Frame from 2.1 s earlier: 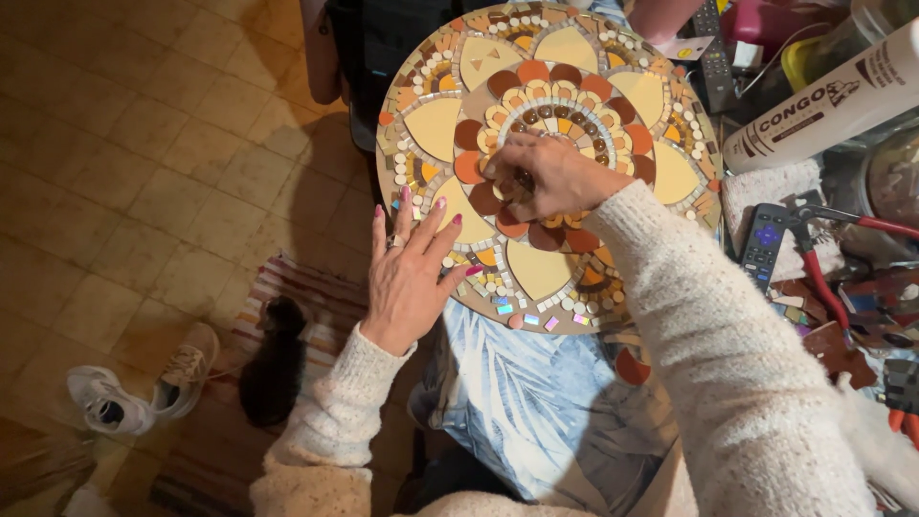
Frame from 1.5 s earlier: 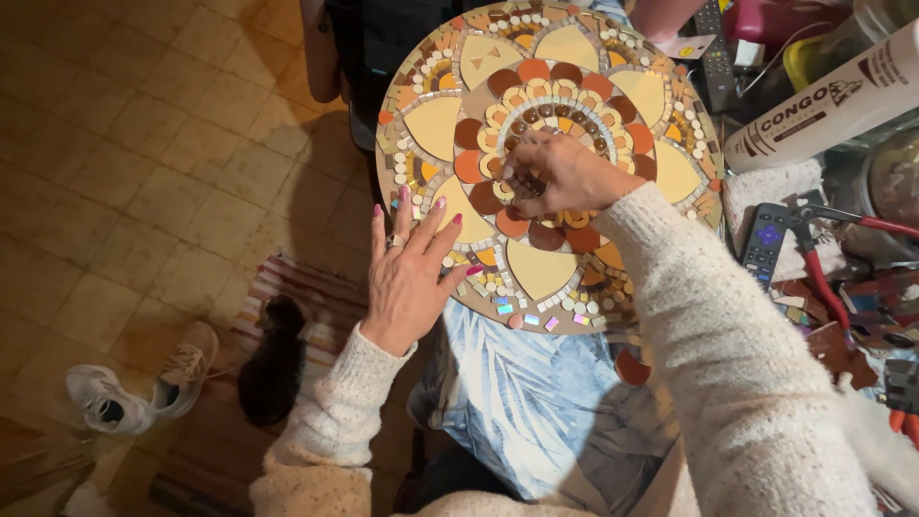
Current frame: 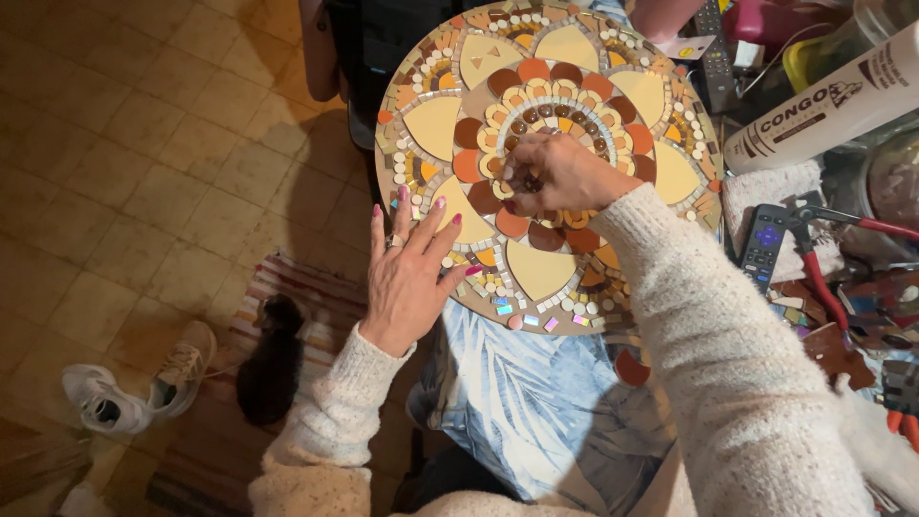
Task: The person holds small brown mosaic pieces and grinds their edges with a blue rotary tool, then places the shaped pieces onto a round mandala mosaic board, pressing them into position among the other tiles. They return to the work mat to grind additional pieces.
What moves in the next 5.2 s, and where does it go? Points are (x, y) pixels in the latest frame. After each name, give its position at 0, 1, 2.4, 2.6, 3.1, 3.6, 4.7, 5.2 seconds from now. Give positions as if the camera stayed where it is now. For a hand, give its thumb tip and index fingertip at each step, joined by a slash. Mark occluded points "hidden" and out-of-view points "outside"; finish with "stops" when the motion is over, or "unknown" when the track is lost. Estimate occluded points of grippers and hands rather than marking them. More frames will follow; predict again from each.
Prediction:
right hand: (519, 203)/(514, 178) (524, 245)/(532, 217) (509, 217)/(499, 183) (505, 212)/(494, 169) (495, 212)/(493, 175) (512, 214)/(501, 184) stops

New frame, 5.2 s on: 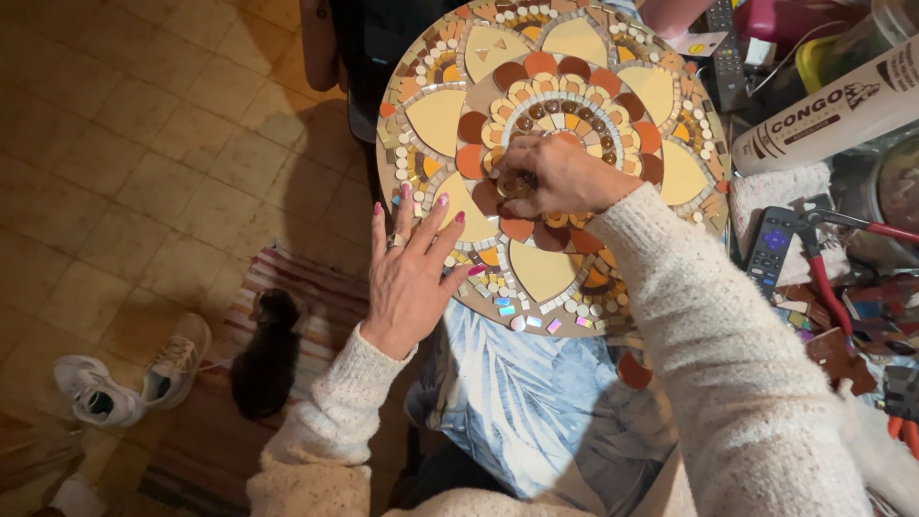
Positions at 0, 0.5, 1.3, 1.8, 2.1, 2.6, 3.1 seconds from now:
left hand: (469, 271)/(457, 223) (469, 271)/(457, 222) (471, 270)/(465, 219) (465, 266)/(461, 222) (505, 309)/(501, 271) outside/(685, 516) outside/(674, 506)
right hand: (513, 210)/(501, 177) (507, 213)/(496, 172) (538, 199)/(530, 153) (728, 428)/(734, 390) outside/(770, 509) outside outside

